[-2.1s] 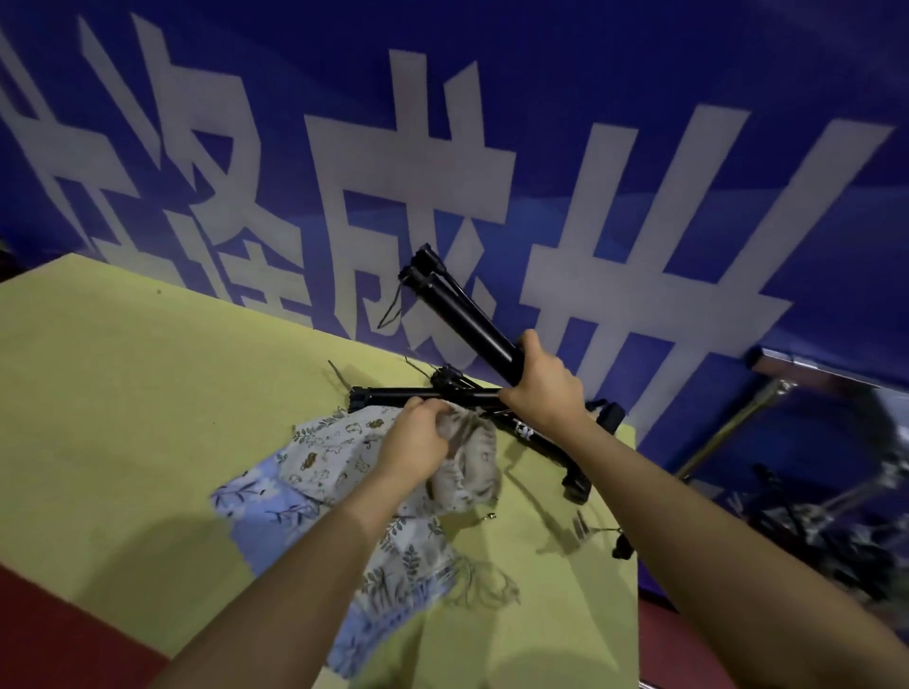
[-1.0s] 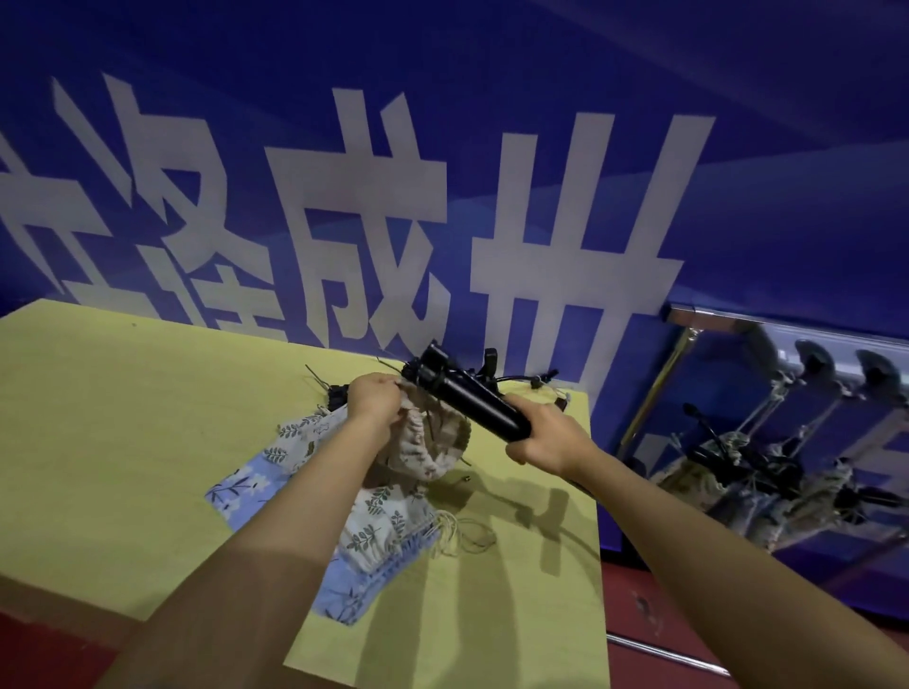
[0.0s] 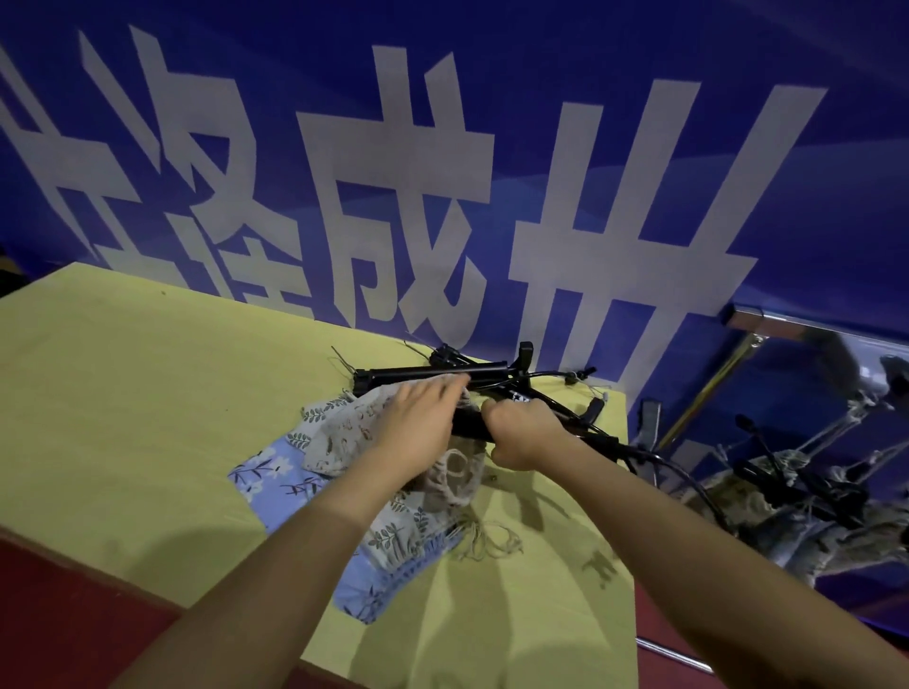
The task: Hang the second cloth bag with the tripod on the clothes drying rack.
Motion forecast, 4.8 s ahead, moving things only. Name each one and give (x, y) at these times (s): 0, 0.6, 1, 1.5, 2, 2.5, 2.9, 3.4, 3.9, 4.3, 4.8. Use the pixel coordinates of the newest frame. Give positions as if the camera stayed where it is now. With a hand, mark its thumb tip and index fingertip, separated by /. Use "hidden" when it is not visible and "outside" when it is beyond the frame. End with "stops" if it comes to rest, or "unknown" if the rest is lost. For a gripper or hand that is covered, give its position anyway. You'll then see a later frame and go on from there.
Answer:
black hand pump (tripod): (480, 425) (464, 391) (454, 356) (427, 326) (403, 340) (388, 345) (398, 339) (414, 336) (434, 298) (523, 260) (857, 318)
cream drawstring bag with small brown print: (362, 433) (424, 461) (433, 450) (427, 420) (418, 439) (416, 463) (415, 470) (438, 441) (458, 412) (528, 398) (808, 476)
left hand: (442, 409)/(463, 369) (446, 409)/(432, 383) (448, 383)/(428, 374) (430, 366)/(419, 345) (427, 341)/(414, 334) (416, 346)/(395, 350) (424, 338)/(399, 341) (435, 338)/(420, 324) (458, 297)/(454, 302) (547, 281)/(547, 283) (821, 277)/(884, 319)
right hand: (496, 434)/(491, 415) (482, 410)/(477, 389) (452, 422)/(470, 396) (458, 322)/(451, 341) (451, 327)/(438, 321) (435, 379)/(428, 367) (420, 420)/(428, 429) (441, 306)/(442, 332) (485, 209)/(463, 204) (601, 154)/(574, 126) outside

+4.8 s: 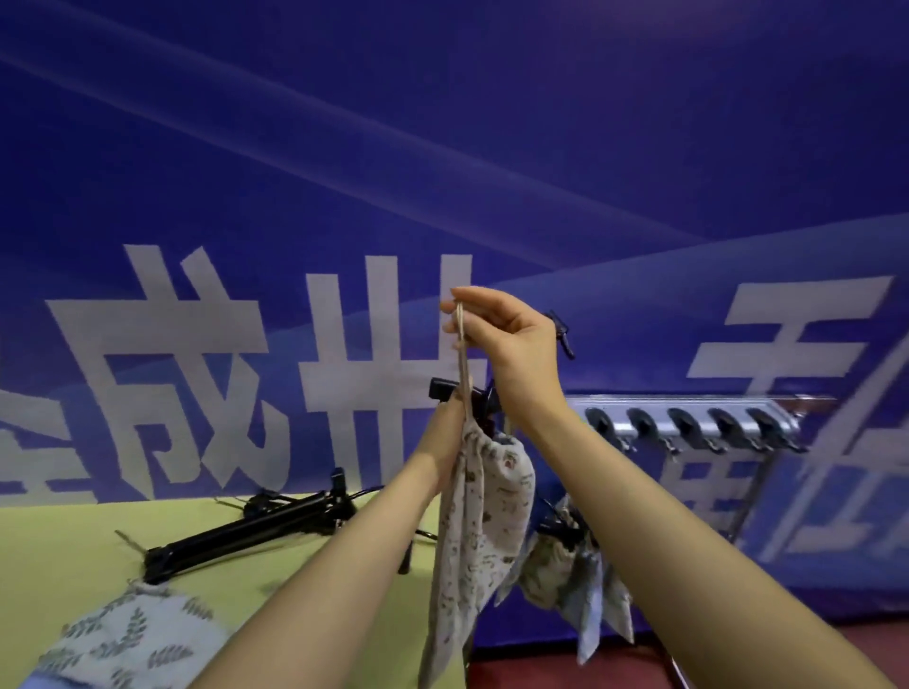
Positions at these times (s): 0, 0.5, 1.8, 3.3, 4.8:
black hand pump (tripod): (479, 405) (574, 441) (553, 414) (807, 561) (717, 506)
cream drawstring bag with small brown print: (480, 526) (579, 528) (561, 543) (790, 586) (741, 549)
left hand: (472, 378)/(508, 398) (548, 393)/(565, 403) (544, 339)/(544, 359) (739, 509)/(738, 501) (690, 481)/(703, 480)
right hand: (460, 317)/(450, 293) (565, 349)/(562, 335) (527, 439)/(518, 436) (779, 506)/(766, 494) (717, 477)/(713, 495)

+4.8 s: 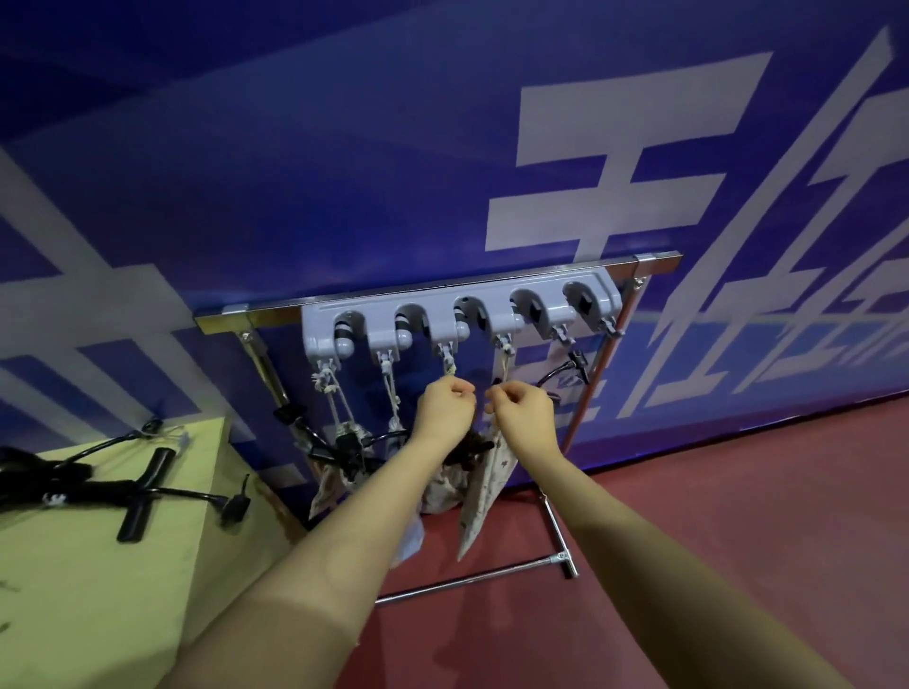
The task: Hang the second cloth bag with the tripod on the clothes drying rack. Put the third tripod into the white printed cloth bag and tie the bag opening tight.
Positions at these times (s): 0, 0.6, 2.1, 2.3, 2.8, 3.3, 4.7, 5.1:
cream drawstring bag with small brown print: (486, 490) (406, 506) hidden hidden hidden hidden hidden hidden
left hand: (465, 397)/(478, 395) (96, 494)/(103, 504) outside outside outside outside outside outside
right hand: (495, 389)/(490, 411) (154, 483)/(147, 503) outside outside outside outside outside outside

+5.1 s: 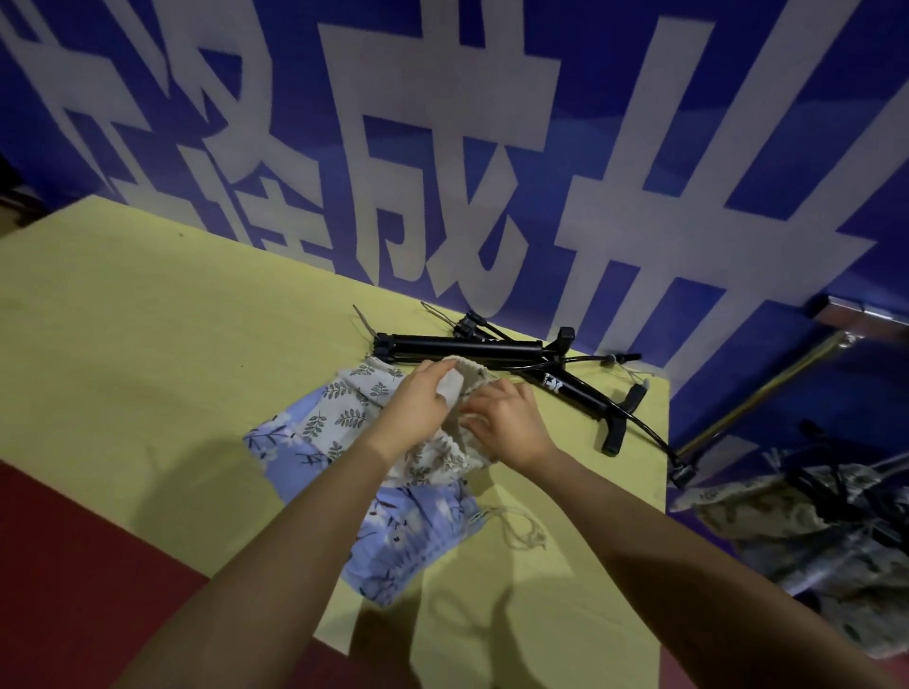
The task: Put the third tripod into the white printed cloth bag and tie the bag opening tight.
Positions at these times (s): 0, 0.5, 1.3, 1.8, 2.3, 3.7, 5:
black hand pump (tripod): (469, 348) (466, 346) (464, 331) (511, 350) (525, 402) (561, 400) (509, 402)
white drawstring bag with green leaf print: (372, 412) (379, 401) (382, 400) (432, 424) (427, 462) (458, 440) (442, 472)
left hand: (432, 391)/(455, 353) (445, 362)/(457, 354) (437, 352)/(449, 349) (416, 364)/(373, 295) (436, 373)/(427, 322) (455, 337)/(456, 332) (479, 421)/(458, 385)
right hand: (460, 412)/(457, 407) (505, 354)/(498, 334) (510, 343)/(501, 320) (536, 381)/(552, 349) (537, 444)/(539, 395) (561, 443)/(539, 381) (521, 422)/(516, 379)

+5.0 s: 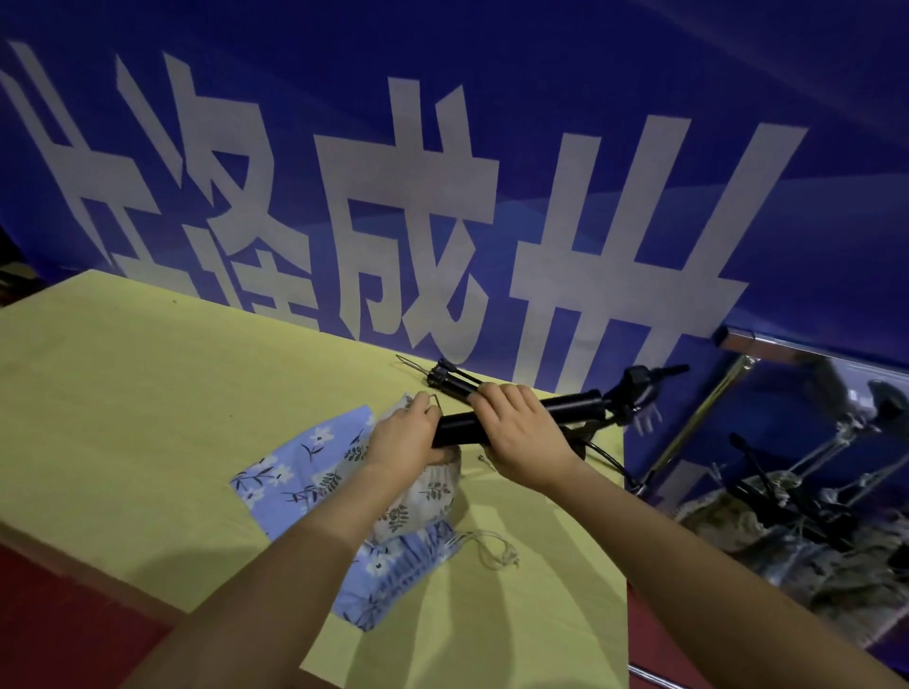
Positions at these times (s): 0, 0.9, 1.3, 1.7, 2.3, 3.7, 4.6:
black hand pump (tripod): (476, 425) (430, 355) (438, 371) (436, 365) (388, 389) (388, 421) (417, 417)
white drawstring bag with green leaf print: (419, 490) (400, 501) (402, 483) (400, 486) (397, 521) (402, 525) (409, 518)
left hand: (450, 441)/(431, 412) (432, 416)/(418, 414) (417, 419)/(408, 407) (422, 406)/(416, 380) (405, 422)/(386, 402) (408, 432)/(392, 409) (437, 436)/(420, 410)
right hand: (485, 439)/(479, 402) (466, 420)/(456, 429) (447, 396)/(437, 382) (427, 393)/(422, 375) (442, 452)/(449, 414) (432, 482)/(422, 487) (415, 394)/(418, 381)

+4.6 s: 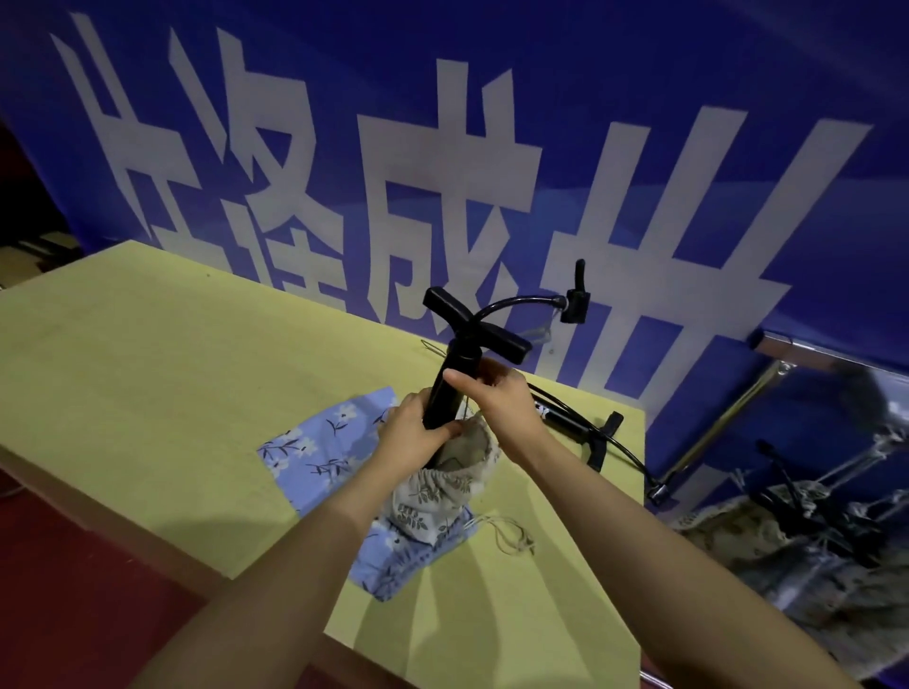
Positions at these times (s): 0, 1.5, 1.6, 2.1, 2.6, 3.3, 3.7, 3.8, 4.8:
black hand pump (tripod): (446, 398) (469, 293) (467, 295) (455, 314) (500, 330) (662, 307) (901, 384) outside outside
white drawstring bag with green leaf print: (433, 494) (443, 413) (440, 421) (443, 431) (465, 451) (619, 446) outside outside outside
left hand: (465, 418)/(447, 393) (493, 282)/(466, 217) (493, 280)/(463, 245) (474, 295)/(436, 295) (525, 306)/(496, 268) (699, 287)/(672, 288) (907, 428)/(877, 427) outside/(898, 454) outside
right hand: (448, 373)/(451, 362) (466, 309)/(469, 290) (482, 319)/(473, 299) (539, 280)/(524, 274) (561, 167)/(534, 201) (819, 53)/(763, 93) outside outside outside

